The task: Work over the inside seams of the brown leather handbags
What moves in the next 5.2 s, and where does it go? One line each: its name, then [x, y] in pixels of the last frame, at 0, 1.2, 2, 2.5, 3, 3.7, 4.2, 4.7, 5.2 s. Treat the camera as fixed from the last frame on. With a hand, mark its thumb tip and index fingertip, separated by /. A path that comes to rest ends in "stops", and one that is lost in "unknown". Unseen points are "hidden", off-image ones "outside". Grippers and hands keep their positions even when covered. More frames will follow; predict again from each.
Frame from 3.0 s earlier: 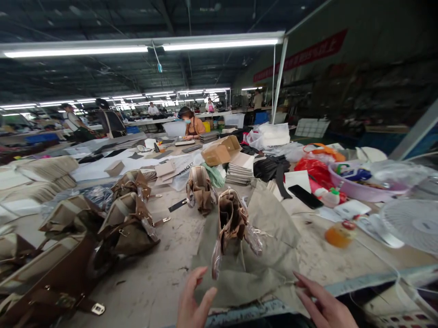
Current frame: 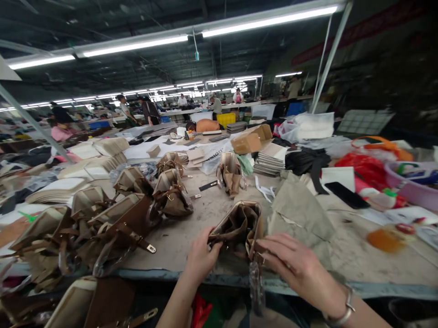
left hand: [218, 241]/[217, 227] [272, 218]/[266, 216] [227, 224]/[229, 224] [227, 228]/[229, 225] [227, 227]/[229, 224] [227, 223]/[228, 227] [227, 221]/[228, 226] [228, 222]/[227, 229] [229, 222]/[225, 231]
right hand: [270, 255]/[257, 242] [246, 237]/[250, 237] [248, 218]/[252, 221] [250, 224]/[249, 223] [249, 225]/[247, 221] [242, 211]/[249, 216] stops

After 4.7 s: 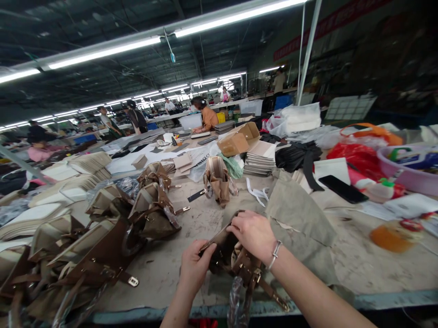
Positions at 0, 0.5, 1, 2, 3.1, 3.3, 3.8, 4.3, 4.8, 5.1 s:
brown leather handbag: [230, 254] [230, 254] [234, 256] [236, 257] [238, 252] [237, 251] [241, 249] [241, 251] [242, 248] [242, 247]
left hand: [214, 244]/[214, 253] [215, 245]/[211, 256] [216, 245]/[219, 238] [224, 231]/[225, 235] [226, 238]/[227, 231] [230, 225]/[231, 225] [230, 224]/[227, 231] [236, 226]/[238, 217] [233, 219]/[230, 225] [236, 217]/[233, 223]
right hand: [229, 226]/[237, 230] [229, 227]/[237, 230] [231, 226]/[230, 221] [233, 224]/[238, 225] [239, 218]/[242, 221] [240, 218]/[243, 220] [246, 217]/[248, 218] [245, 215]/[247, 218] [254, 217]/[249, 207] [277, 225]/[271, 216]

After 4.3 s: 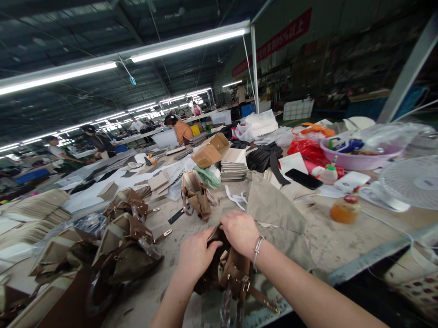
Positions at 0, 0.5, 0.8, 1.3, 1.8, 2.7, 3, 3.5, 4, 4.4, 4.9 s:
brown leather handbag: [224, 266] [225, 262] [226, 261] [229, 260] [228, 261] [226, 260] [228, 264] [226, 261] [224, 266] [253, 273] [264, 285]
left hand: [216, 240]/[218, 229] [214, 233]/[212, 240] [215, 230]/[215, 237] [216, 232]/[220, 227] [219, 225]/[216, 232] [218, 228]/[219, 227] [217, 235]/[220, 225] [219, 232]/[216, 239] [215, 228]/[214, 239] [215, 249]/[218, 227] [259, 284]/[251, 275]
right hand: [224, 226]/[226, 228] [230, 226]/[224, 218] [252, 229]/[245, 221] [263, 230]/[255, 225] [259, 226]/[253, 221] [266, 232]/[258, 226] [264, 236]/[257, 230] [241, 295]/[227, 273] [238, 299]/[247, 285] [273, 251]/[265, 234] [271, 262]/[272, 256]

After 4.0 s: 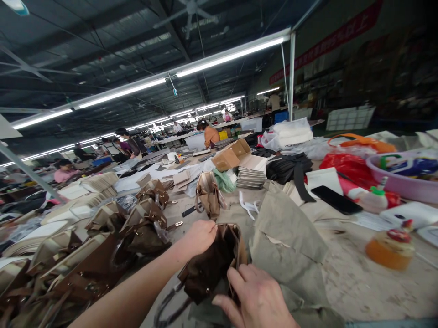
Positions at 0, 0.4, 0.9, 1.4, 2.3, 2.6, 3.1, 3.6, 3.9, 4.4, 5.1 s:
brown leather handbag: [216, 264] [242, 280] [248, 294] [231, 276] [245, 285] [245, 283] [245, 279] [248, 284] [247, 285] [246, 291] [246, 292]
left hand: [215, 226]/[213, 237] [210, 245]/[217, 226] [241, 290]/[237, 279] outside/[217, 310] [226, 248]/[224, 252] [229, 259]/[225, 265] [231, 259]/[236, 243] [239, 250]/[239, 256] [238, 254]/[237, 259] [236, 258]/[241, 256] [239, 258]/[240, 259]
right hand: [220, 297]/[232, 289] [268, 264]/[263, 245] [263, 274]/[266, 270] [255, 251]/[248, 241] [253, 250]/[256, 248] [255, 247]/[258, 247] [258, 247]/[248, 244] [258, 249]/[247, 241] [260, 251]/[246, 249] [260, 256]/[244, 251] [257, 257]/[244, 251]

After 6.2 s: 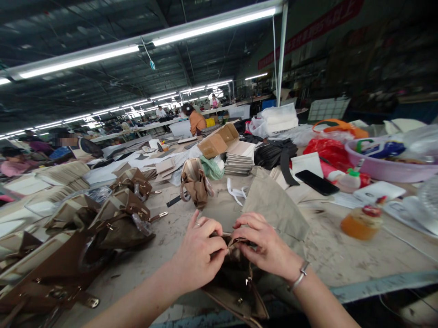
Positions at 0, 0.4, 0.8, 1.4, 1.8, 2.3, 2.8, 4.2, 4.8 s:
brown leather handbag: [234, 279] [234, 284] [235, 286] [234, 289] [235, 277] [234, 275] [232, 275] [228, 272] [229, 267]
left hand: [223, 248]/[226, 254] [225, 254]/[224, 262] [223, 253]/[224, 261] [224, 253]/[224, 261] [219, 240]/[223, 245] [220, 234]/[221, 240] [220, 235]/[222, 240] [217, 231]/[218, 234] [218, 242]/[216, 215]
right hand: [244, 244]/[234, 240] [244, 246]/[230, 245] [245, 251]/[231, 249] [242, 254]/[233, 254] [240, 241]/[233, 245] [235, 240]/[233, 241] [235, 236]/[237, 245] [233, 235]/[233, 242] [231, 228]/[234, 237]

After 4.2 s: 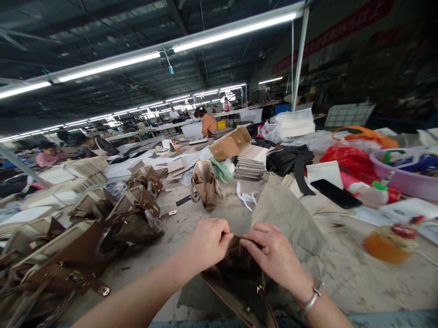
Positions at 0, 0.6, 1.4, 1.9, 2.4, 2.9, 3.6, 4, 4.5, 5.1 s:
brown leather handbag: [238, 279] [239, 274] [247, 273] [245, 270] [243, 272] [241, 272] [256, 278] [255, 280] [252, 280] [251, 283]
left hand: [228, 235]/[228, 238] [229, 246]/[227, 219] [235, 232]/[239, 228] [232, 227]/[234, 229] [234, 227]/[236, 233] [215, 243]/[222, 202] [237, 242]/[245, 239] [237, 238]/[242, 238] [237, 242]/[239, 233] [241, 252]/[231, 216]
right hand: [244, 241]/[244, 248] [242, 234]/[245, 244] [257, 234]/[263, 246] [255, 232]/[261, 244] [243, 235]/[246, 243] [249, 236]/[256, 248] [265, 243]/[273, 254] [251, 253]/[250, 233] [245, 237]/[249, 243] [247, 232]/[254, 243]

